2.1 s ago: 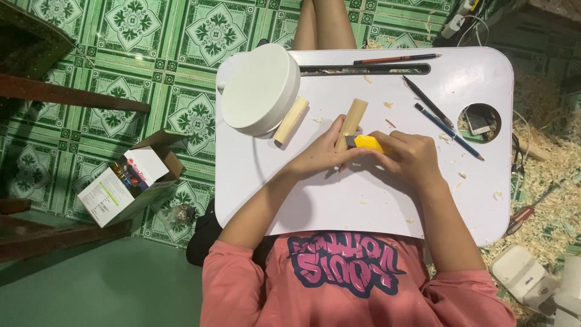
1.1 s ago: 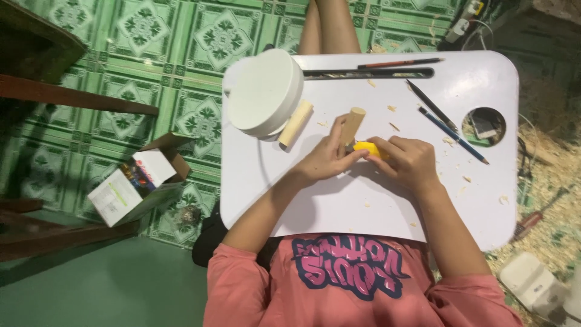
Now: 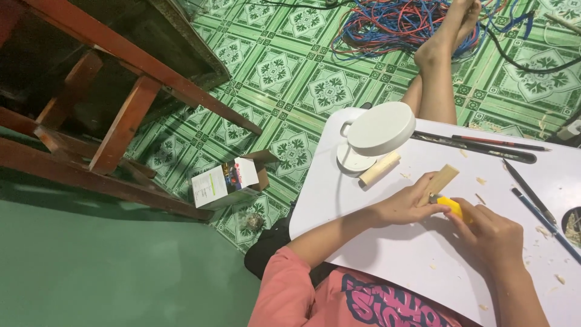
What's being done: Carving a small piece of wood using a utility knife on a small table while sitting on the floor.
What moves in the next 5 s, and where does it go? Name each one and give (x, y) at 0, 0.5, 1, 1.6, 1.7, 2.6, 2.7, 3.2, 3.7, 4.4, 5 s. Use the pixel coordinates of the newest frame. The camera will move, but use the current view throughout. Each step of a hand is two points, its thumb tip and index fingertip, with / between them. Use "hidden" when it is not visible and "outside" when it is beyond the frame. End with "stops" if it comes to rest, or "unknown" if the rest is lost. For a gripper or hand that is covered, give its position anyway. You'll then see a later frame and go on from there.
yellow utility knife: (452, 207) (451, 209) (448, 208) (454, 213) (455, 214) (445, 217) (444, 216) (445, 214) (446, 211) (442, 221) (442, 216)
left hand: (443, 208)/(440, 174) (443, 212)/(437, 169) (436, 213)/(438, 171) (449, 218)/(449, 184) (449, 217)/(451, 187) (443, 216)/(439, 173) (443, 215)/(441, 173) (439, 210)/(438, 178) (442, 206)/(437, 176) (447, 221)/(447, 175) (443, 213)/(444, 177)
right hand: (454, 214)/(456, 199) (450, 218)/(455, 203) (448, 219)/(452, 202) (453, 216)/(459, 206) (453, 217)/(461, 206) (442, 219)/(445, 208) (441, 219)/(444, 208) (444, 215)/(449, 205) (441, 214)/(450, 203) (440, 223)/(442, 211) (440, 223)/(447, 205)

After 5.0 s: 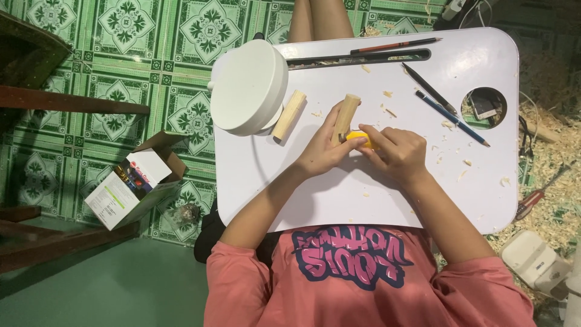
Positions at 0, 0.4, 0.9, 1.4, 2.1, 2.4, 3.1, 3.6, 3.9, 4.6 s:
left hand: (360, 138)/(353, 98) (363, 145)/(350, 99) (325, 115)/(348, 108) (331, 115)/(356, 107) (361, 140)/(363, 110) (361, 139)/(361, 109) (358, 141)/(359, 116) (357, 140)/(355, 113) (362, 144)/(360, 116) (354, 145)/(352, 109)
right hand: (361, 146)/(363, 126) (360, 145)/(362, 130) (354, 154)/(355, 139) (359, 147)/(361, 132) stops

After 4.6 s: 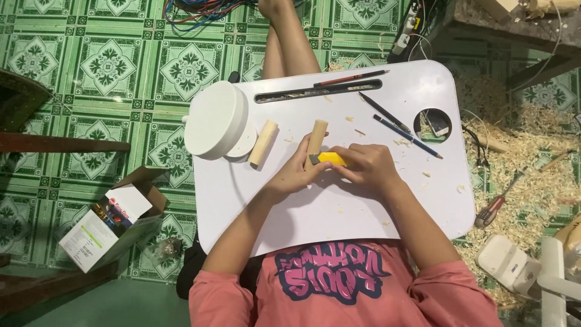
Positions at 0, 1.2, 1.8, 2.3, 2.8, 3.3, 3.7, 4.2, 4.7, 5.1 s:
left hand: (326, 165)/(322, 133) (323, 157)/(316, 130) (324, 155)/(317, 128) (300, 136)/(321, 143) (306, 140)/(326, 137) (328, 157)/(323, 135) (328, 154)/(323, 135) (328, 154)/(323, 134) (303, 138)/(326, 142) (310, 142)/(325, 131)

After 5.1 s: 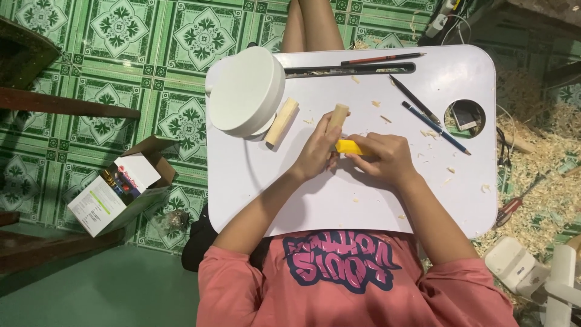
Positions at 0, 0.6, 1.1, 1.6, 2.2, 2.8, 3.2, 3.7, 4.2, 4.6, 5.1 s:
pale wooden stick: (334, 127) (336, 130) (348, 146) (335, 122) (336, 123) (338, 127) (339, 127) (339, 129) (339, 125) stops
yellow utility knife: (350, 147) (355, 147) (383, 132) (372, 135) (354, 144) (355, 142) (357, 144) (359, 141) (358, 141) (358, 136) (357, 142)
left hand: (333, 125)/(347, 114) (350, 146)/(351, 109) (351, 159)/(356, 143) (336, 128)/(339, 115) (346, 148)/(343, 113) (349, 147)/(345, 128) (349, 149)/(346, 120) (346, 146)/(345, 125) (346, 146)/(341, 115) (347, 139)/(344, 116) (349, 146)/(343, 120)
right hand: (348, 153)/(349, 139) (351, 152)/(350, 138) (358, 147)/(372, 121) (364, 141)/(359, 131) (349, 149)/(352, 135) (351, 146)/(354, 132) (351, 150)/(352, 135) (354, 146)/(355, 131) (354, 145)/(356, 131) (352, 140)/(355, 126) (352, 146)/(355, 131)

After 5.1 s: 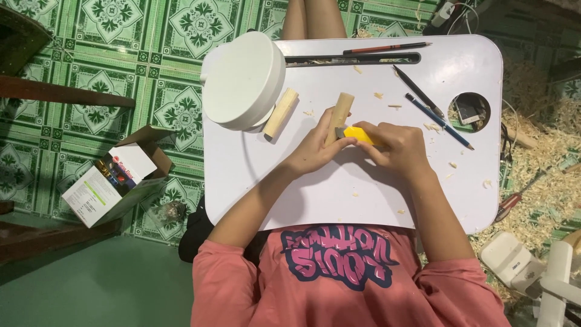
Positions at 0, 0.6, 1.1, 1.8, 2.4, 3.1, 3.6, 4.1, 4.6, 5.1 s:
yellow utility knife: (360, 135) (361, 129) (361, 131) (363, 128) (359, 133) (359, 128) (362, 129) (365, 131) (364, 124) (365, 129)
left hand: (352, 139)/(347, 113) (351, 132)/(348, 116) (349, 134)/(345, 113) (352, 131)/(345, 102) (351, 141)/(340, 106) (347, 128)/(340, 99) (348, 132)/(343, 101) (351, 133)/(343, 101) (350, 127)/(342, 100) (351, 132)/(344, 99)
right hand: (355, 139)/(359, 124) (357, 134)/(360, 118) (355, 134)/(360, 119) (357, 132)/(362, 116) (355, 137)/(359, 124) (356, 132)/(358, 116) (357, 133)/(360, 117) (361, 135)/(362, 119) (359, 129)/(363, 111) (361, 134)/(364, 119)

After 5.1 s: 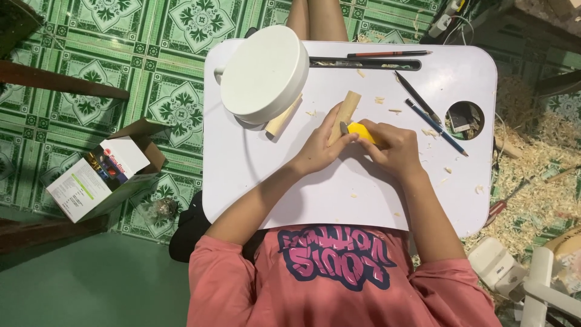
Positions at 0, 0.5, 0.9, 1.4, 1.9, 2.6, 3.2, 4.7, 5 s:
pale wooden stick: (344, 117) (347, 120) (343, 118) (344, 119) (326, 107) (330, 111) (332, 112) (336, 107) (335, 103)
yellow utility knife: (362, 133) (363, 136) (362, 131) (361, 138) (385, 111) (378, 112) (380, 112) (373, 123) (369, 128)
left hand: (350, 135)/(344, 101) (351, 137)/(346, 103) (352, 132)/(342, 101) (350, 140)/(345, 100) (319, 98)/(331, 90) (320, 100)/(338, 95) (340, 118)/(337, 89) (338, 113)/(345, 98) (339, 113)/(345, 99)
right hand: (358, 137)/(361, 122) (360, 140)/(362, 125) (356, 135)/(360, 118) (355, 143)/(359, 128) (381, 116)/(388, 101) (372, 117)/(382, 101) (374, 118)/(383, 101) (367, 128)/(373, 113) (362, 132)/(368, 119)

